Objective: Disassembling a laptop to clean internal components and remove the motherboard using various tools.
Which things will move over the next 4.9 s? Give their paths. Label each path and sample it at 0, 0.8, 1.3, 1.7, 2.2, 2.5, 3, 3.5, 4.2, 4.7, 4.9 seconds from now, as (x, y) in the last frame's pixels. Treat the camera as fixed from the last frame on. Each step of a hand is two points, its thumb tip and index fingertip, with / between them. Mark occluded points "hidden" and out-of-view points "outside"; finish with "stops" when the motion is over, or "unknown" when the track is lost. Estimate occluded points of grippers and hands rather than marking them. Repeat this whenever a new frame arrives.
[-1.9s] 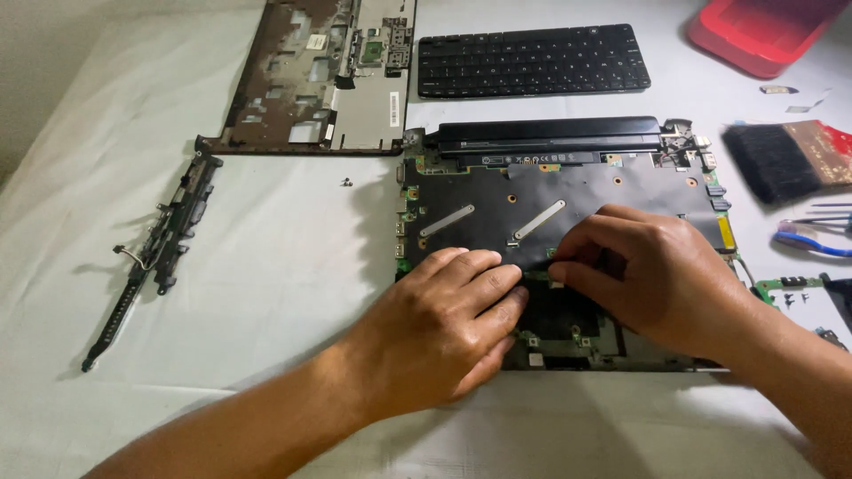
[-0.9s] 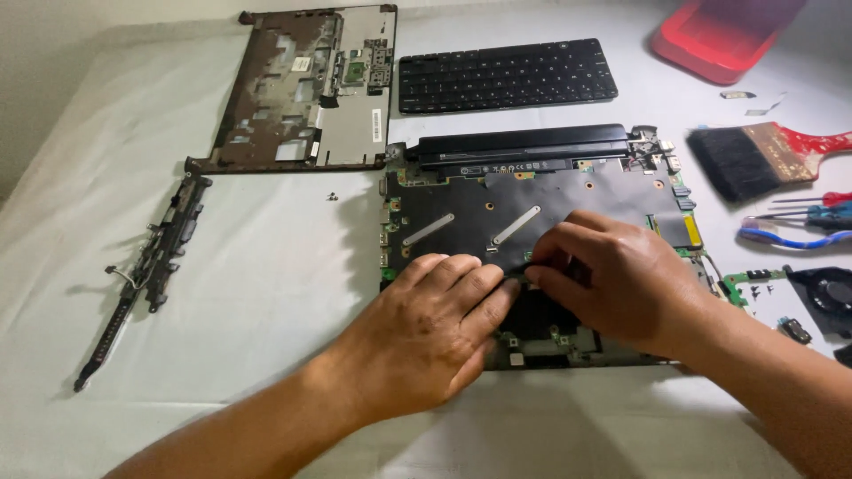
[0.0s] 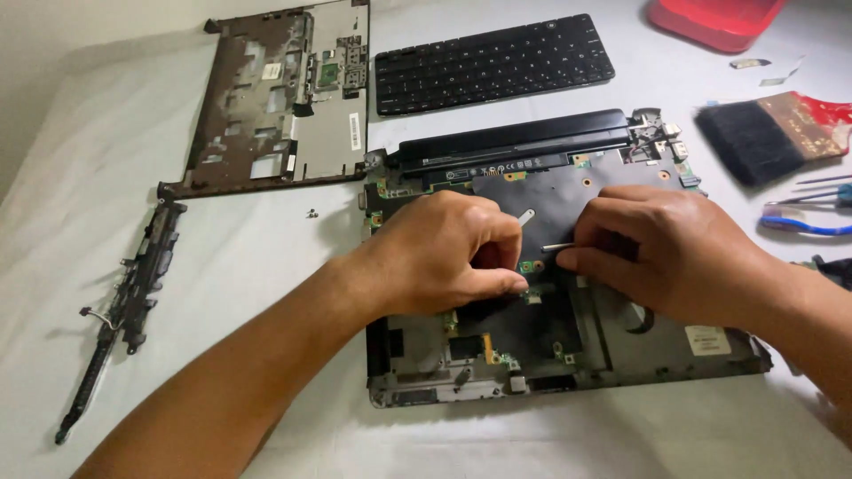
left hand: (521, 288)/(495, 275) (516, 291)/(502, 264) (517, 268)/(499, 259) (508, 251)/(510, 246) (499, 242)/(514, 234) (510, 246)/(512, 237) (523, 253)/(510, 202) (501, 173)/(507, 174) (503, 207)/(510, 185) (502, 212)/(527, 185) (503, 212)/(525, 185)
right hand: (566, 262)/(590, 258) (566, 267)/(593, 261) (550, 299)/(594, 260) (541, 260)/(594, 260) (521, 271)/(592, 258) (544, 263)/(599, 261) (553, 264)/(610, 260) (549, 262)/(606, 259) (582, 204)/(601, 199) (625, 210)/(578, 153) (619, 220)/(580, 157)

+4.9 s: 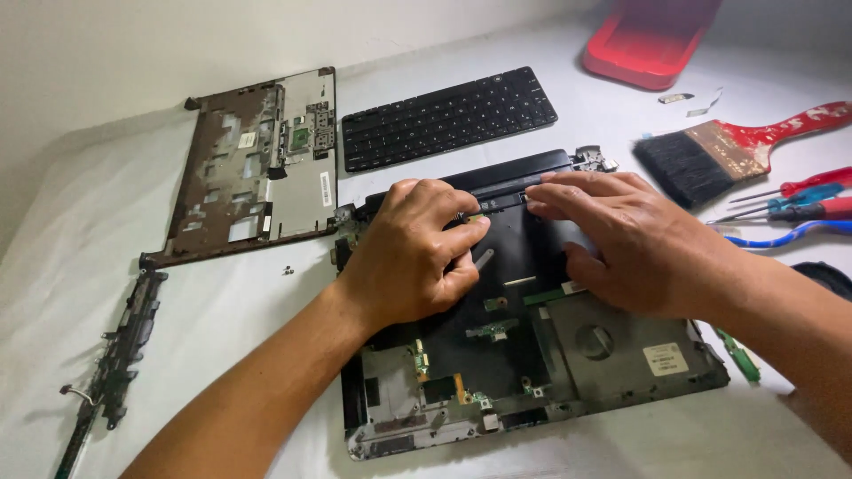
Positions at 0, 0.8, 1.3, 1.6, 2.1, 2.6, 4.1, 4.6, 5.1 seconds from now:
left hand: (465, 253)/(482, 227) (482, 264)/(499, 244) (489, 286)/(474, 264) (445, 326)/(453, 259) (407, 340)/(400, 278) (366, 314)/(371, 274) (343, 327)/(369, 287) (321, 304)/(355, 256) (331, 308)/(359, 272)
right hand: (576, 251)/(532, 196) (573, 251)/(538, 205) (631, 249)/(580, 197) (646, 247)/(611, 177) (650, 253)/(618, 180) (645, 231)/(627, 199) (557, 276)/(546, 224) (553, 281)/(545, 225) (558, 285)/(544, 228)

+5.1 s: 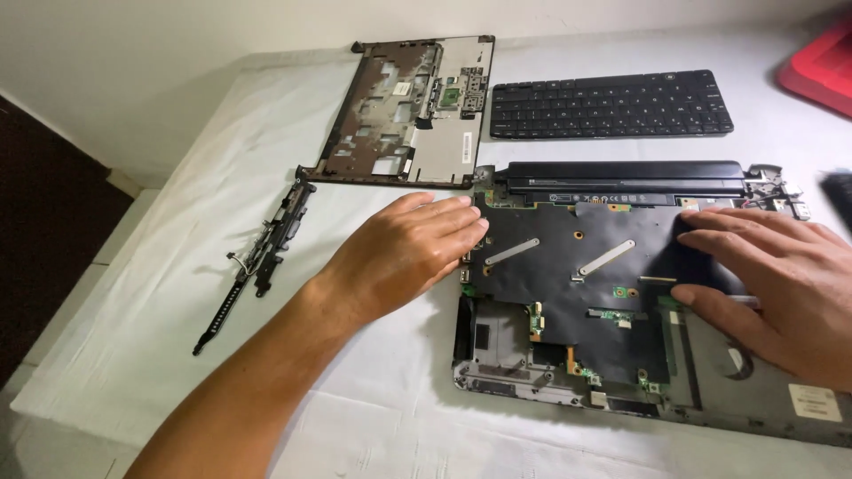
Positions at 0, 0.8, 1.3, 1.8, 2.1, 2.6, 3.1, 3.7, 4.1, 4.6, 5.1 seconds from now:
laptop motherboard with black film: (619, 262) (623, 260) (618, 259) (637, 260) (651, 239) (666, 216) (643, 279) (636, 301) (656, 300) stops
red-handled paintbrush: (841, 193) (841, 193) (841, 193) (841, 193) (841, 193) (841, 193) (841, 193) (841, 193) (841, 193) (841, 193) outside
left hand: (446, 257)/(486, 229) (453, 256)/(475, 242) (448, 251)/(485, 232) (481, 232)/(497, 221) (480, 236)/(487, 209) (466, 227)/(455, 246) (473, 251)/(478, 226) (477, 295)/(469, 267) (512, 285)/(498, 255) (562, 386)/(573, 329) (567, 396)/(576, 342)
right hand: (685, 297)/(683, 237) (688, 300)/(686, 237) (688, 300)/(682, 236) (726, 319)/(690, 232) (777, 246)/(757, 222) (813, 257)/(846, 189) (747, 273)/(723, 236) (709, 286)/(682, 257) outside outside outside

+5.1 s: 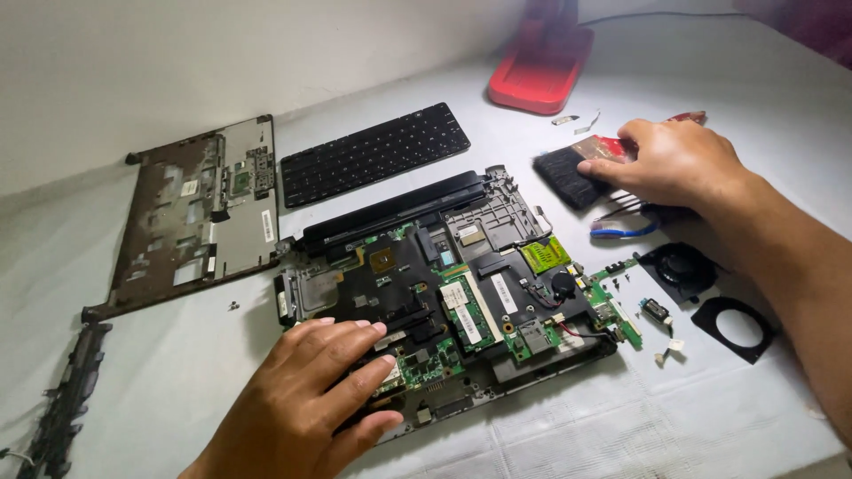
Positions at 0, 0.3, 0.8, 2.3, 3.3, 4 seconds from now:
red-handled paintbrush: (602, 157) (608, 142) (589, 158) (571, 242) (542, 227) (470, 262)
left hand: (398, 417)/(387, 366) (396, 416)/(386, 365) (481, 444)/(480, 340) (493, 410)/(500, 333) (493, 411)/(495, 338) (485, 386)/(484, 343)
right hand: (583, 162)/(624, 159) (584, 167)/(638, 104) (599, 193)/(615, 167) (615, 250)/(632, 244) (570, 248)/(566, 223) (500, 285)/(489, 258)

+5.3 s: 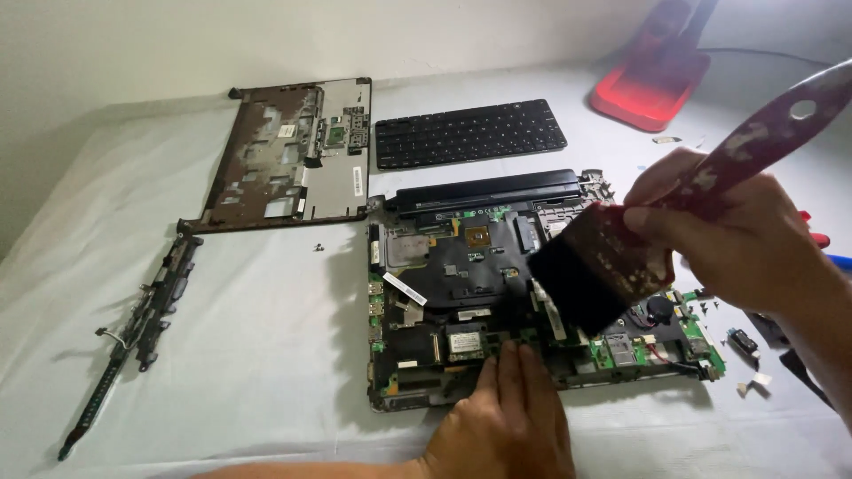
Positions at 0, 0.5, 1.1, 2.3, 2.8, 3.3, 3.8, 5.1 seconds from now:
red-handled paintbrush: (639, 242) (615, 285) (591, 288) (529, 271) (518, 221) (493, 204) (449, 254) (416, 246)
left hand: (556, 395)/(531, 346) (554, 404)/(533, 347) (562, 410)/(558, 372) (455, 376)/(417, 321) (458, 371)/(408, 303) (462, 371)/(405, 309) (412, 400)/(402, 325) (328, 241)/(311, 292)
right hand: (635, 216)/(633, 215) (605, 275)/(585, 253) (600, 283)/(582, 263) (538, 269)/(527, 284) (523, 222)/(513, 203) (489, 205)/(482, 186) (442, 261)/(421, 246) (422, 254)/(424, 216)

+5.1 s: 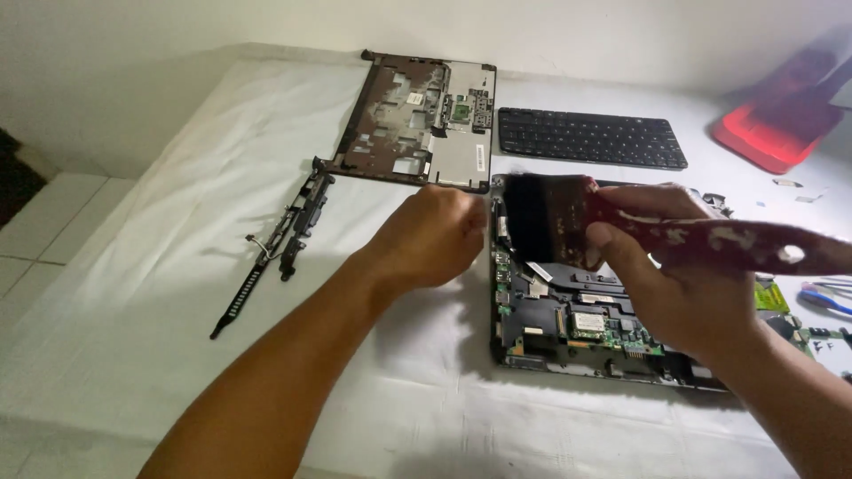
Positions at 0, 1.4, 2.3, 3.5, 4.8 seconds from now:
red-handled paintbrush: (599, 224) (737, 294) outside outside outside
left hand: (485, 205)/(460, 248) (504, 238)/(497, 244) (497, 242)/(493, 247) (489, 241)/(484, 246) (487, 243)/(483, 246)
right hand: (599, 232)/(606, 199) (726, 273)/(712, 264) outside outside/(848, 280) outside

